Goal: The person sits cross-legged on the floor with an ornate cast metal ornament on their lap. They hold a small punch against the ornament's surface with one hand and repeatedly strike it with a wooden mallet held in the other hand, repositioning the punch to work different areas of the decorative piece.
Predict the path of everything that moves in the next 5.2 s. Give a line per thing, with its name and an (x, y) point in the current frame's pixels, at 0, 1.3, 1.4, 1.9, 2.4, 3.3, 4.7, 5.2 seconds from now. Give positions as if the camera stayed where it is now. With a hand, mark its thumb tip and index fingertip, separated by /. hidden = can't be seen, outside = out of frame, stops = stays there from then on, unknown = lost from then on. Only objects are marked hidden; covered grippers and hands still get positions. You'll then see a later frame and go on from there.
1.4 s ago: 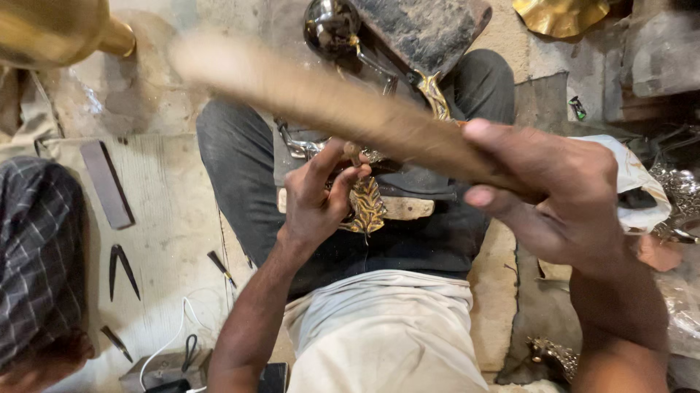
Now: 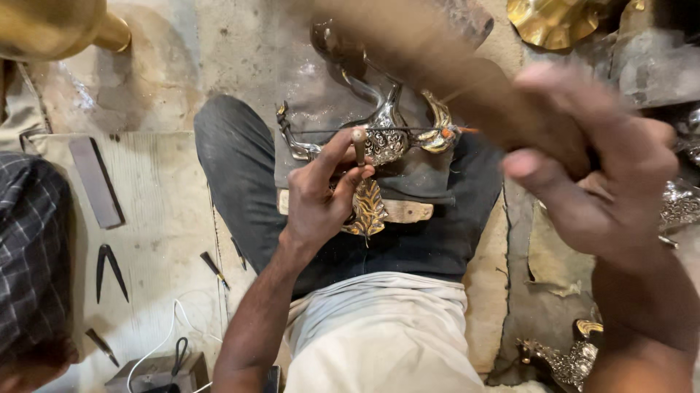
long wooden mallet stick: (443, 68) (401, 129) (396, 87) (391, 142) (384, 133) (347, 101) (498, 89) (454, 109)
small metal punch: (360, 151) (367, 157) (369, 152) (366, 168) (353, 163) (357, 158) (276, 122) (376, 142)
left hand: (358, 164)/(354, 124) (356, 168)/(365, 141) (359, 171)/(366, 131) (351, 170)/(367, 145) (352, 173)/(339, 145) (357, 173)/(351, 140) (308, 145)/(263, 88) (362, 158)/(383, 117)
right hand: (473, 156)/(487, 93) (480, 197)/(485, 139) (481, 184)/(499, 108) (478, 210)/(482, 153) (472, 194)/(489, 119) (458, 182)/(453, 121) (494, 184)/(512, 142) (475, 201)/(513, 149)

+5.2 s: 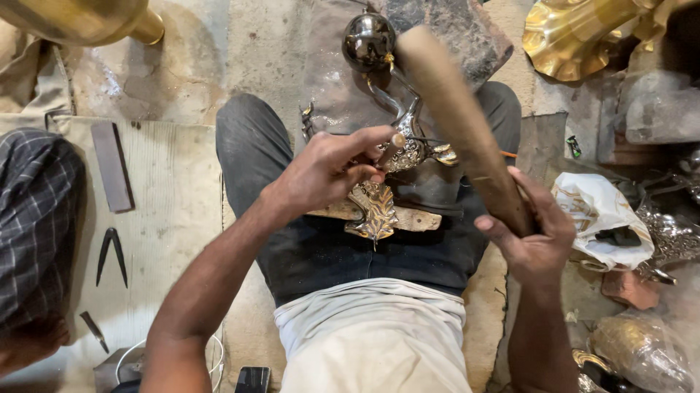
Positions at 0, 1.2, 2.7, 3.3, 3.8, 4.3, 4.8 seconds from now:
long wooden mallet stick: (465, 129) (421, 120) (429, 111) (321, 107) (336, 63) (372, 101) (378, 126)
small metal punch: (388, 153) (389, 152) (342, 153) (348, 155) (354, 153) stops
left hand: (373, 167)/(397, 129) (366, 167)/(393, 131) (357, 173)/(337, 127) (362, 170)/(339, 132) (362, 169)/(346, 133) (359, 168)/(346, 129) (353, 163)/(345, 122)
right hand: (479, 219)/(519, 172) (482, 209)/(484, 166) (488, 207)/(518, 142) (439, 171)/(420, 116) (463, 154)/(465, 76) (463, 159)/(457, 103) (464, 171)/(452, 129)

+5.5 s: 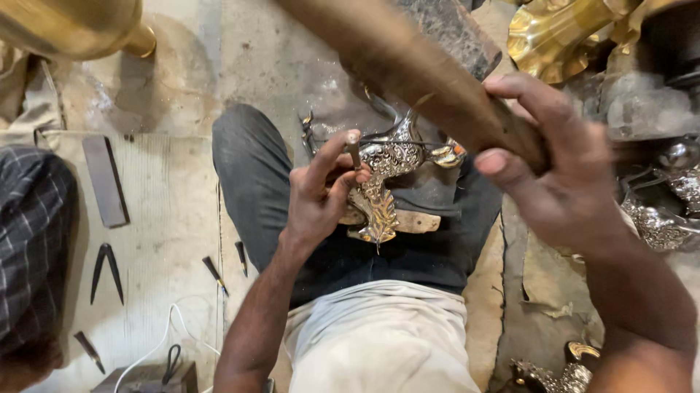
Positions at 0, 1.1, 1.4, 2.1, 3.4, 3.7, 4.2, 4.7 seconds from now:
long wooden mallet stick: (413, 68) (425, 74) (432, 79) (393, 111) (517, 54) (402, 63) (358, 78) (423, 38)
small metal punch: (355, 156) (363, 151) (366, 151) (369, 150) (340, 152) (351, 153) (358, 150) (359, 151)
left hand: (351, 172)/(350, 130) (359, 170)/(360, 128) (354, 172)/(364, 128) (353, 170)/(368, 128) (357, 172)/(334, 126) (351, 171)/(343, 131) (363, 169)/(351, 134) (362, 170)/(351, 132)
right hand: (480, 149)/(486, 83) (474, 165)/(492, 119) (473, 165)/(493, 113) (470, 195)/(473, 144) (469, 152)/(497, 115) (433, 135)/(458, 106) (459, 113)/(449, 94) (451, 101)/(451, 87)

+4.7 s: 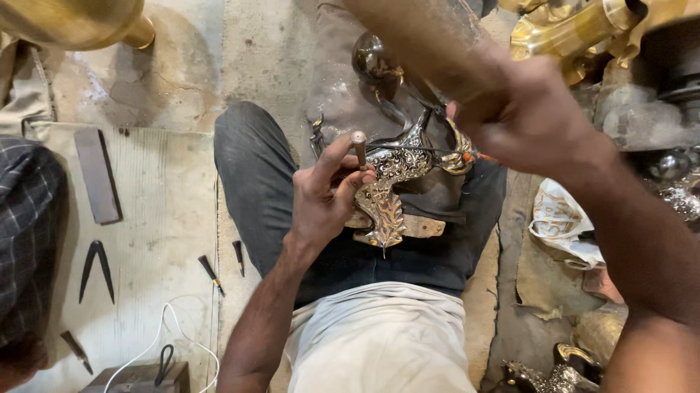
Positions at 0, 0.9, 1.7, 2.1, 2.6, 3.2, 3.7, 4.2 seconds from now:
long wooden mallet stick: (432, 44) (391, 116) (397, 121) (413, 77) (414, 70) (452, 59) (495, 50) (410, 89)
left hand: (363, 171)/(354, 133) (359, 169)/(356, 130) (353, 171)/(358, 132) stops
right hand: (457, 107)/(457, 93) (479, 120)/(463, 105) (483, 118)/(469, 103) (459, 122)/(456, 102) (456, 124)/(453, 100) (473, 130)/(458, 99) (458, 128)/(470, 121) (471, 127)/(478, 90)

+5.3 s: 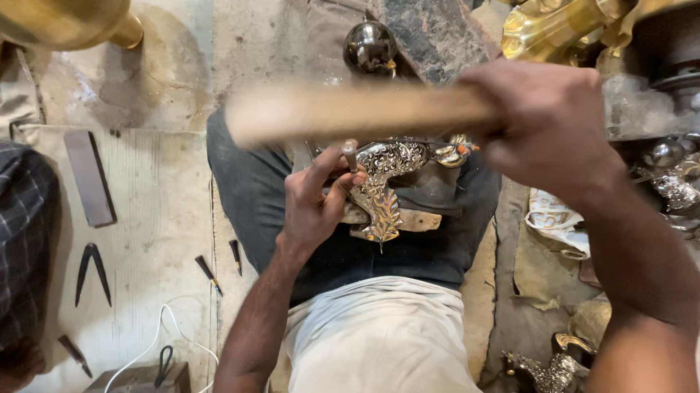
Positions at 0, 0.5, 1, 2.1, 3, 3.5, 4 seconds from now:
long wooden mallet stick: (377, 112) (390, 133) (390, 141) (350, 121) (384, 151) (390, 147) (370, 134)
right hand: (469, 117)/(456, 83) (472, 124)/(455, 108) (469, 146)/(456, 111) (439, 184)/(427, 142) (464, 209)/(459, 159) (479, 216)/(480, 159) (449, 185)/(445, 135)

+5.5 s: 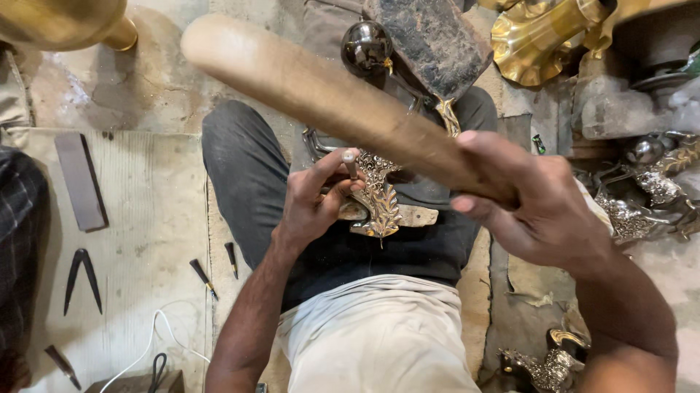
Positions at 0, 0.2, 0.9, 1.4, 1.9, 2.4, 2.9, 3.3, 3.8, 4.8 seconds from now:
long wooden mallet stick: (350, 107) (366, 121) (383, 141) (383, 138) (384, 157) (367, 156) (356, 143) (388, 111) (368, 152) (369, 167)
left hand: (341, 182)/(351, 154) (341, 183)/(351, 157) (342, 185)/(354, 157) (344, 183)/(359, 159) (346, 182)/(360, 160) (347, 183)/(359, 161) (331, 190)/(358, 161) (333, 188)/(356, 160) (339, 187)/(355, 166) (335, 188)/(354, 178)
right hand: (460, 201)/(460, 144) (463, 209)/(464, 157) (465, 216)/(480, 159) (466, 218)/(479, 169) (454, 220)/(458, 169) (449, 220)/(445, 164) (456, 227)/(460, 173) (479, 220)/(502, 157) (454, 224)/(463, 170) (455, 233)/(461, 178)

